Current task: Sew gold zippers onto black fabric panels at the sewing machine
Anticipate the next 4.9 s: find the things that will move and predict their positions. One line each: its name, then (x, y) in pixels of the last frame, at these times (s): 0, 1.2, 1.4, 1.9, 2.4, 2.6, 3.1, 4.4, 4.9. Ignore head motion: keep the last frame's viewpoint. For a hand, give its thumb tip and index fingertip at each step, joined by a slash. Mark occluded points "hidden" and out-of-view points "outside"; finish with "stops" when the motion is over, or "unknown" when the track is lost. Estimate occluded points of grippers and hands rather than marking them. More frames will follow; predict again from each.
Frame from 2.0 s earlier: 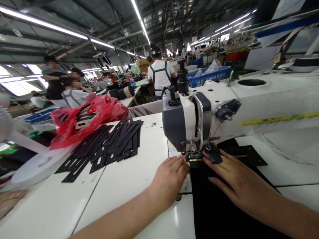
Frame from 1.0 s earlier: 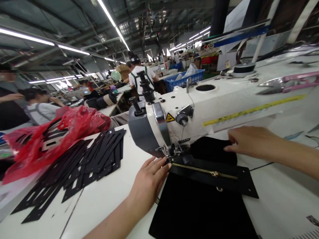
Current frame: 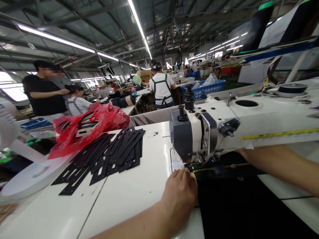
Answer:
black fabric panel with gold zipper: (234, 191) (236, 184) (237, 182) (238, 180) (236, 180) stops

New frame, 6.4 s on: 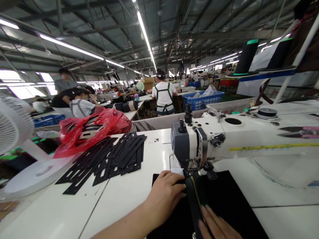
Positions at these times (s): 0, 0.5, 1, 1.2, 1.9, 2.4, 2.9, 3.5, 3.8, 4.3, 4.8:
black fabric panel with gold zipper: (212, 202) (223, 204) (209, 209) (212, 205) (217, 220) (218, 206) (219, 210) (219, 211) (222, 212) (221, 215) (218, 207)
left hand: (185, 193)/(188, 190) (214, 218)/(219, 203) (188, 185)/(189, 185) (188, 184)/(186, 189) (185, 181)/(189, 184) (187, 198)/(191, 197) (184, 199)/(187, 198) (187, 197)/(188, 200) (187, 197)/(188, 201) (188, 197)/(189, 199) (185, 193)/(191, 184)

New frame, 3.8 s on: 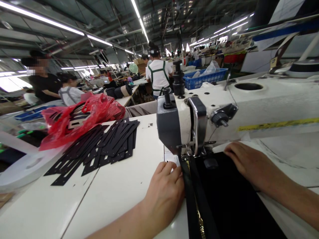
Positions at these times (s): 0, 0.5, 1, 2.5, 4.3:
left hand: (181, 183)/(183, 187) (182, 183)/(184, 185) (179, 179)/(186, 170) (185, 192)/(192, 183) outside/(208, 237)
right hand: (230, 150)/(228, 153) (204, 167)/(195, 159) (199, 177)/(188, 166) (204, 195)/(193, 193) (217, 234)/outside

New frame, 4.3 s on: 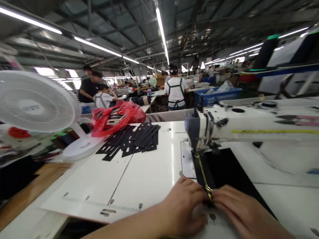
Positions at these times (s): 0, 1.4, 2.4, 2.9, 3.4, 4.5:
black fabric panel with gold zipper: (223, 179) (225, 181) (221, 169) (219, 166) (218, 161) (218, 162)
left hand: (208, 215)/(212, 198) (205, 192)/(205, 174) (200, 180)/(203, 171) (197, 170)/(199, 167) (195, 163)/(197, 160) (197, 170)/(204, 165)

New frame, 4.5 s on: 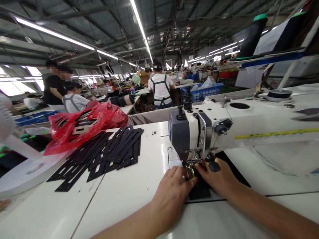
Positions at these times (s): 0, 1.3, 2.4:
black fabric panel with gold zipper: (213, 173) (213, 165) (210, 164)
left hand: (189, 188)/(197, 179) (191, 177)/(191, 180) (188, 174)/(189, 175)

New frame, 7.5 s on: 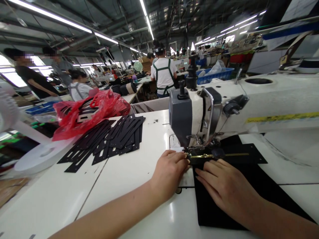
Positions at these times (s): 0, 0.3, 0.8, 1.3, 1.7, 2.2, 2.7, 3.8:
black fabric panel with gold zipper: (229, 178) (232, 173) (232, 172) (231, 165) (231, 164) (233, 162) (233, 160) (238, 197)
left hand: (190, 163)/(191, 162) (189, 164)/(190, 163) (191, 162)/(192, 164) (190, 160)/(191, 161) (190, 158)/(190, 161) (190, 158)/(190, 162) (190, 156)/(189, 161) (193, 221)/(196, 212)
right hand: (202, 172)/(195, 172) (203, 162)/(194, 158) (203, 161)/(193, 159) (204, 158)/(192, 155) (205, 157)/(190, 154) (203, 156)/(192, 155) (204, 155)/(193, 156) (214, 217)/(203, 184)

